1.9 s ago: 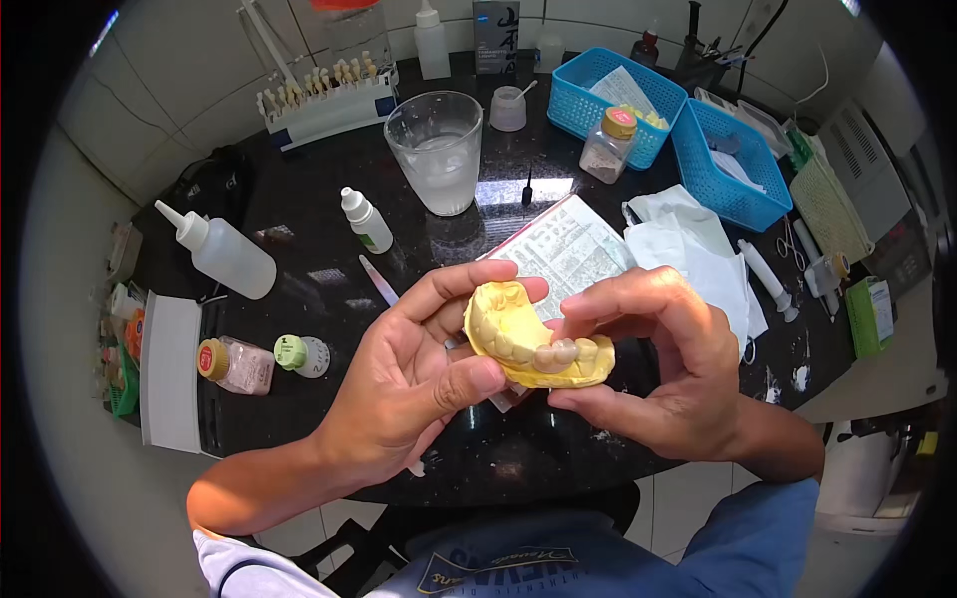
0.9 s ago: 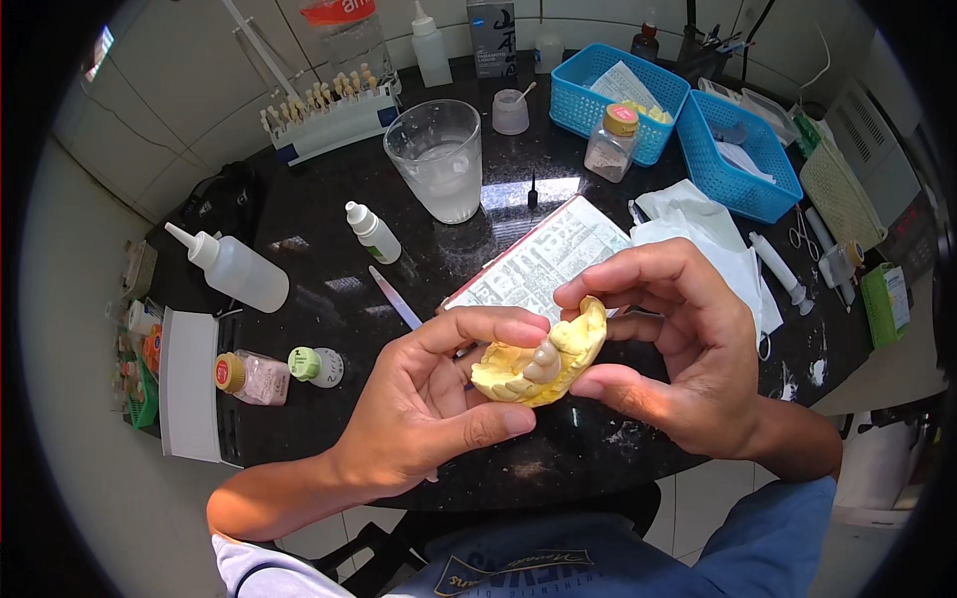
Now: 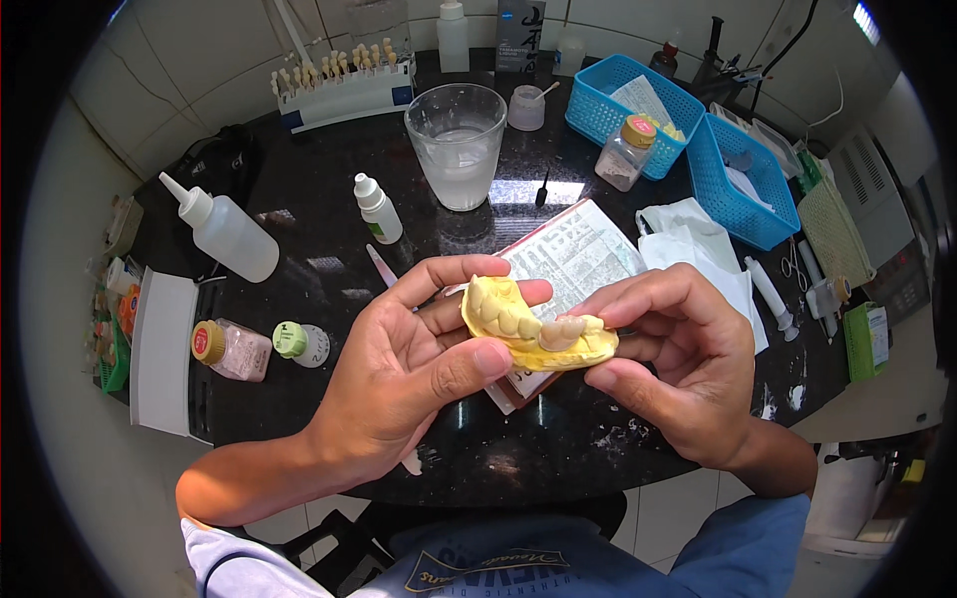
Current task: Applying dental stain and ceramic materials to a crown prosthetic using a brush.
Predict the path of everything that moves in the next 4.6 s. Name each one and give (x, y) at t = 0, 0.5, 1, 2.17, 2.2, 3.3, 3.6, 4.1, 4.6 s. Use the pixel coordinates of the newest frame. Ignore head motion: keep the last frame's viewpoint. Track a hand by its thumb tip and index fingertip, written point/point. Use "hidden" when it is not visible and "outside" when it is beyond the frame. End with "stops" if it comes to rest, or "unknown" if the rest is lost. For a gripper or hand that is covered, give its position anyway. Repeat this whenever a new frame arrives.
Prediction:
yellow dental plaster model: (531, 329) (539, 351) (538, 356) (537, 362) (537, 362) (531, 372) (539, 372) stops
small ceramic dental crown: (561, 332) (574, 373) (571, 376) (565, 378) (566, 378) (544, 383) (560, 384) stops
left hand: (512, 345)/(501, 258) (526, 347)/(525, 281) (529, 350)/(526, 285) (526, 337)/(529, 298) (525, 335)/(529, 299) (509, 328)/(541, 306) (525, 333)/(542, 308) unknown
right hand: (596, 381)/(607, 303) (625, 327)/(607, 311) (597, 367)/(593, 341) (590, 363)/(588, 357) (594, 357)/(590, 355) (594, 349)/(581, 354) (598, 339)/(586, 345) (582, 381)/(586, 362) (582, 388)/(590, 364)

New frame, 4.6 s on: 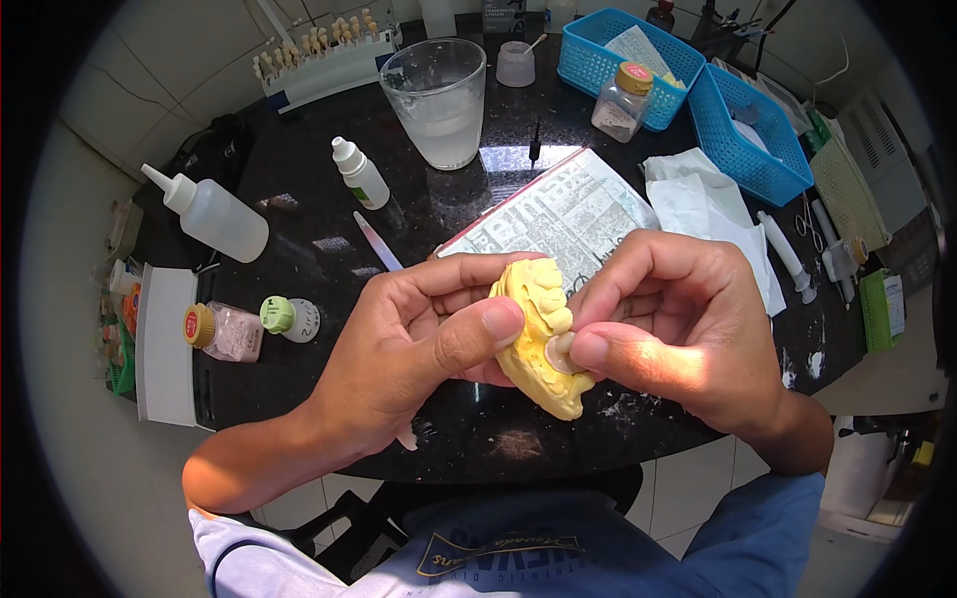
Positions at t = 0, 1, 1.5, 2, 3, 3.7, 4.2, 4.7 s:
yellow dental plaster model: (538, 338) (541, 338) (543, 338) (543, 340) (526, 281) (520, 293) (515, 285) (515, 285)
small ceramic dental crown: (562, 351) (569, 352) (571, 352) (575, 351) (631, 270) (625, 277) (622, 291) (563, 332)
right hand: (579, 351)/(589, 324) (582, 353)/(599, 330) (582, 353)/(605, 329) (589, 347)/(607, 328) (652, 240)/(631, 237) (657, 240)/(634, 248) (649, 262)/(622, 240) (590, 337)/(579, 285)

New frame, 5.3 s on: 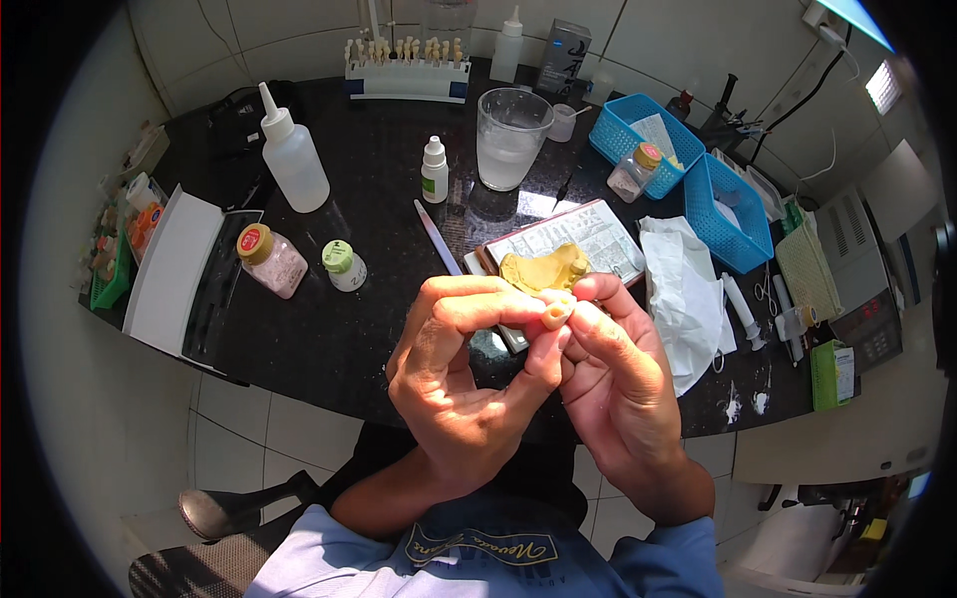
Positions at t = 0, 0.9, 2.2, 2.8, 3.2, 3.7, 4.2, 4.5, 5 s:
small ceramic dental crown: (558, 311) (354, 358) (412, 347) (414, 353) (416, 353) (402, 368) (579, 408) (588, 401) (599, 406)
white paper tissue: (685, 303) (685, 303) (662, 320) (674, 295) (674, 306) (674, 306) (674, 306) (674, 306) (698, 335)
dark-handled fine brush: hidden hidden hidden hidden (773, 246) (829, 249) (692, 273) (715, 288) (755, 319)
left hand: (552, 336)/(528, 312) (355, 358)/(339, 346) (411, 356)/(402, 337) (408, 363)/(398, 343) (408, 367)/(398, 343) (401, 377)/(383, 353) (569, 422)/(567, 390) (574, 411)/(572, 384) (589, 418)/(585, 391)
right hand: (582, 315)/(578, 284) (769, 297)/(767, 291) (689, 260)/(690, 254) (715, 252)/(716, 257) (790, 190)/(765, 214) (824, 199)/(808, 223) (670, 305)/(666, 255) (693, 325)/(680, 299) (713, 330)/(714, 321)

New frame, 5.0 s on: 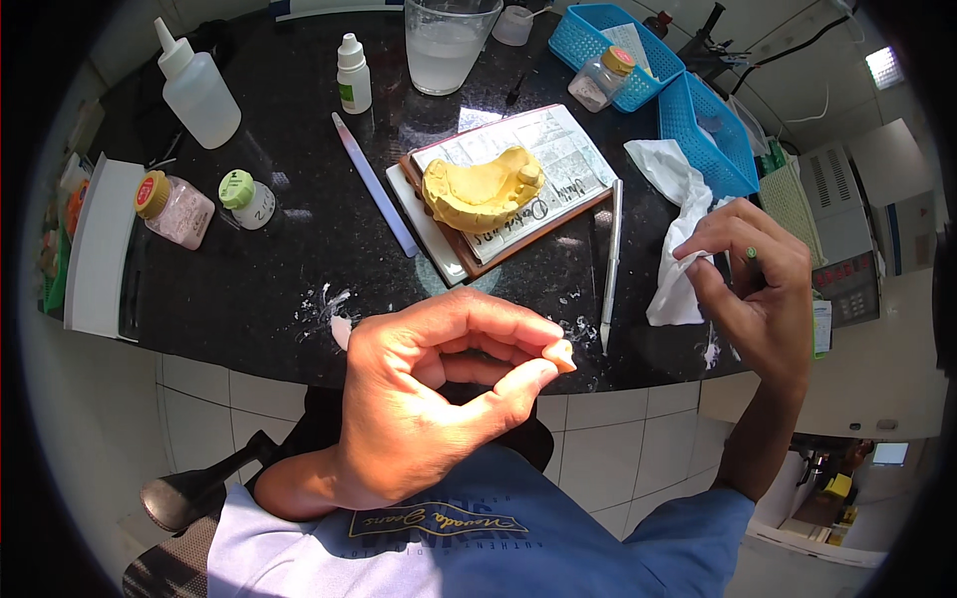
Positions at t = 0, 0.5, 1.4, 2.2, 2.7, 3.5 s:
small ceramic dental crown: (559, 356) (579, 368) (582, 370) (329, 322) (310, 341) (316, 344)
white paper tissue: (683, 269) (606, 330) (601, 345) (685, 252) stops
dark-handled fine brush: (751, 257) (730, 356) (727, 387) (826, 328) (468, 376) (466, 384)
left hand: (547, 371)/(541, 336) (573, 386)/(560, 348) (573, 387)/(559, 355) (319, 336)/(306, 299) (296, 356)/(297, 324) (306, 362)/(303, 329)
right hand: (699, 265)/(701, 254) (627, 344)/(631, 304) (618, 376)/(606, 350) (903, 386)/(867, 316) (444, 389)/(435, 352) (436, 396)/(452, 361)

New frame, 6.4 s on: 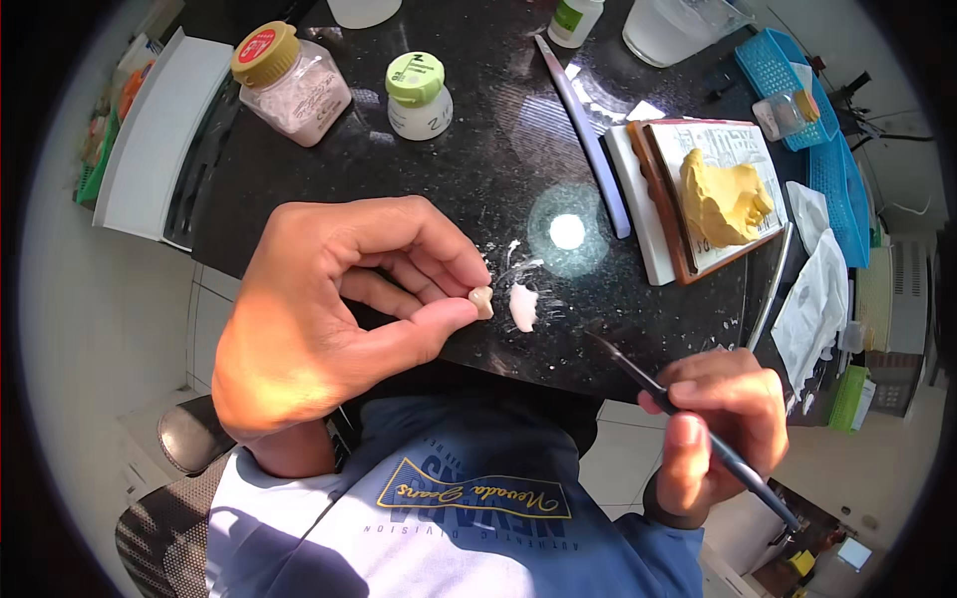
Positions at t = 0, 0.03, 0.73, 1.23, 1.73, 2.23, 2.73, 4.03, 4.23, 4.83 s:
small ceramic dental crown: (481, 302) (480, 304) (484, 313) (483, 313) (485, 316) stops
dark-handled fine brush: (694, 429) (684, 428) (648, 388) (648, 383) (630, 405) (600, 416) (593, 417) (648, 386) stops
left hand: (462, 309)/(466, 275) (461, 313)/(464, 280) (455, 325)/(470, 287) (453, 325)/(473, 288) (454, 329)/(474, 294) (455, 323)/(475, 291) (454, 327)/(475, 291) (458, 331)/(474, 293) stops
right hand: (672, 433)/(702, 393) (633, 411)/(670, 379) (606, 373)/(640, 352) (604, 377)/(642, 353) (612, 434)/(650, 389) (587, 447)/(616, 400) (580, 449)/(606, 399) (606, 384)/(637, 357) (618, 386)/(649, 359) (620, 418)/(656, 375)

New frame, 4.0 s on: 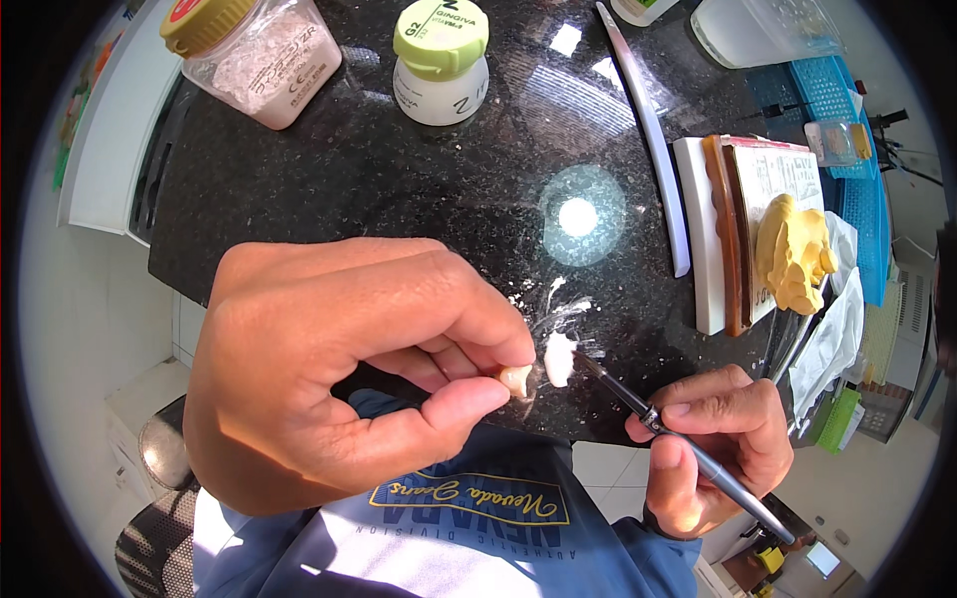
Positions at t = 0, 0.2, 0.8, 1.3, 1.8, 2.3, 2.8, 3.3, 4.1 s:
small ceramic dental crown: (516, 380) (521, 384) (516, 382) (520, 380) (523, 382) (524, 379) (521, 379) (524, 379) (493, 355)
dark-handled fine brush: (683, 446) (691, 450) (689, 457) (646, 475) (648, 476) (650, 474) (646, 474) (649, 477) (686, 499)
left hand: (482, 385)/(508, 349) (486, 390)/(515, 356) (489, 391)/(511, 354) (489, 383)/(511, 349) (490, 381)/(519, 350) (493, 380)/(514, 351) (488, 379)/(508, 349) (492, 379)/(513, 348) (467, 352)/(484, 325)
right hand: (639, 437)/(676, 412) (652, 442)/(689, 416) (656, 485)/(698, 441) (609, 505)/(664, 465) (613, 503)/(669, 463) (612, 504)/(666, 467) (608, 507)/(664, 467) (606, 505)/(665, 469) (672, 563)/(727, 526)

